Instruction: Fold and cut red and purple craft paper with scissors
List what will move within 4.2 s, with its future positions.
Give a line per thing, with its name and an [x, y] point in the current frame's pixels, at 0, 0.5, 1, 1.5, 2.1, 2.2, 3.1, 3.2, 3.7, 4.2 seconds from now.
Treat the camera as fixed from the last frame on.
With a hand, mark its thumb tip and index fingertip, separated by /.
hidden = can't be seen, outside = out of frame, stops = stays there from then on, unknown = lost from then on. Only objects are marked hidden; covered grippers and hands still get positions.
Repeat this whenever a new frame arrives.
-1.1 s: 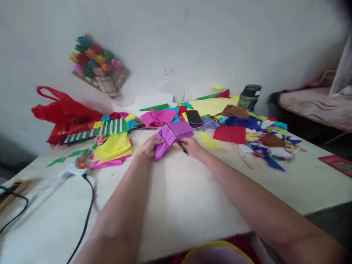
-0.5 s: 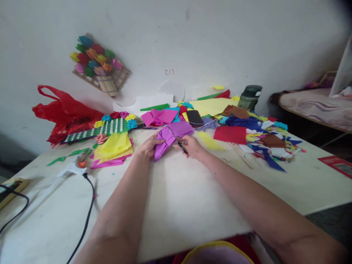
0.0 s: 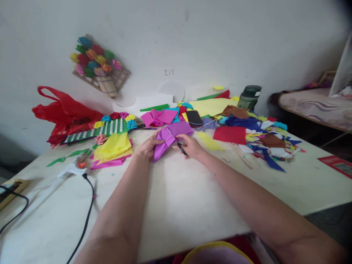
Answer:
left hand: [165, 142]/[165, 127] [167, 142]/[168, 129] [168, 144]/[170, 129] [167, 141]/[168, 127] [169, 144]/[172, 131] stops
right hand: [174, 147]/[175, 138] [175, 143]/[179, 144] stops

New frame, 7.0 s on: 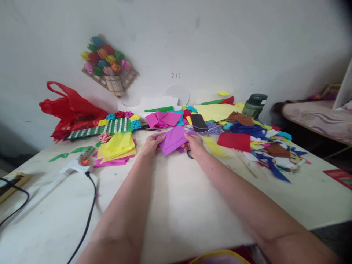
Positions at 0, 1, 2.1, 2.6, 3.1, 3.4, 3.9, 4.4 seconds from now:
folded purple paper stack: [173, 141] [171, 147] [172, 146] [172, 146] [172, 146] [170, 144] [164, 131] [158, 129]
folded purple paper piece: hidden [161, 128] [167, 119] [163, 117] [167, 119] stops
left hand: [167, 137]/[166, 133] [155, 130]/[153, 129] [154, 132]/[152, 134] [169, 141]/[162, 141] [171, 142]/[161, 143] [166, 140]/[159, 140] [157, 133]/[153, 130] [151, 131]/[147, 129]
right hand: [185, 133]/[185, 137] [182, 140]/[182, 138] [179, 123]/[180, 122] [178, 113]/[178, 112] unknown

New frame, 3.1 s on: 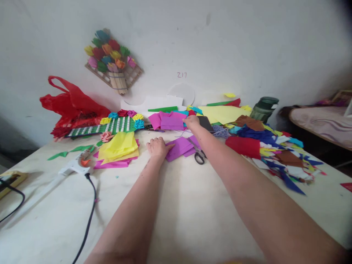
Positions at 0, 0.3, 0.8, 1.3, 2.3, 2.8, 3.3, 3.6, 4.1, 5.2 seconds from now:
black-handled scissors: [197, 152] [197, 152] [197, 152] [197, 152] [197, 152] [206, 157] hidden hidden hidden hidden
folded purple paper stack: [178, 149] [175, 146] [169, 133] [163, 129] [167, 130] [168, 131] [168, 132] [171, 133] [167, 131] [185, 147]
left hand: [176, 144]/[166, 145] [171, 142]/[163, 142] [161, 134]/[157, 131] [155, 132]/[151, 129] [160, 133]/[156, 129] [160, 133]/[157, 130] [161, 133]/[158, 130] [163, 133]/[160, 129] [159, 133]/[157, 127] [178, 140]/[177, 137]

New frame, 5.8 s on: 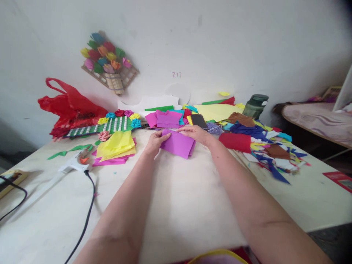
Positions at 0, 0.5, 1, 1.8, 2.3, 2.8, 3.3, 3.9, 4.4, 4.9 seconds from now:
folded purple paper stack: [178, 144] [177, 142] [177, 142] [178, 146] [182, 146] [183, 147] [180, 150] [173, 145] [167, 141] [166, 140]
left hand: [171, 135]/[171, 134] [171, 133]/[170, 133] [169, 133]/[167, 127] [172, 134]/[170, 133] [173, 137]/[174, 141] [173, 149]/[174, 152] [177, 144]/[179, 143] [170, 140]/[170, 141] [168, 138]/[166, 137] [167, 136]/[165, 136]
right hand: [182, 134]/[176, 133] [181, 135]/[183, 135] [181, 135]/[183, 136] [175, 134]/[176, 133] [178, 133]/[180, 137] [178, 133]/[181, 138] [173, 136]/[176, 141] [181, 136]/[182, 136] [167, 142]/[167, 142] [168, 142]/[166, 144]

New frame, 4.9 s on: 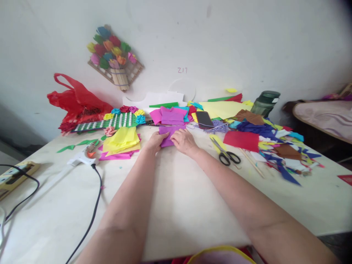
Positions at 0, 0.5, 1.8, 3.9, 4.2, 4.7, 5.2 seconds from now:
black-handled scissors: [225, 154] [225, 154] [225, 154] [235, 156] [231, 145] [209, 153] [209, 159]
folded purple paper stack: [171, 136] [174, 133] [174, 147] [180, 155] [175, 155] [169, 153] [170, 155]
left hand: [172, 133]/[170, 132] [170, 132]/[169, 131] [179, 136]/[172, 140] [185, 148]/[184, 147] [179, 149]/[179, 146] [172, 146]/[173, 145] [173, 148]/[174, 147]
right hand: [172, 139]/[171, 140] [191, 122]/[188, 125] [178, 137]/[184, 138] [223, 155]/[220, 150] [218, 146]/[217, 144] [197, 146]/[197, 149] [197, 153]/[200, 155]

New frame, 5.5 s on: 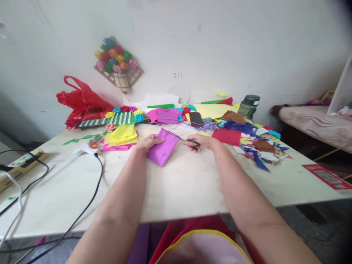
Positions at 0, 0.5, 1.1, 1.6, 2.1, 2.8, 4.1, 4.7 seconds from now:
right hand: [184, 145]/[188, 147] [184, 145]/[188, 146] [186, 147]/[185, 146] [183, 145]/[186, 146] [184, 146]/[184, 146] [182, 145]/[185, 146] [182, 145]/[183, 145] [181, 146]/[180, 144]

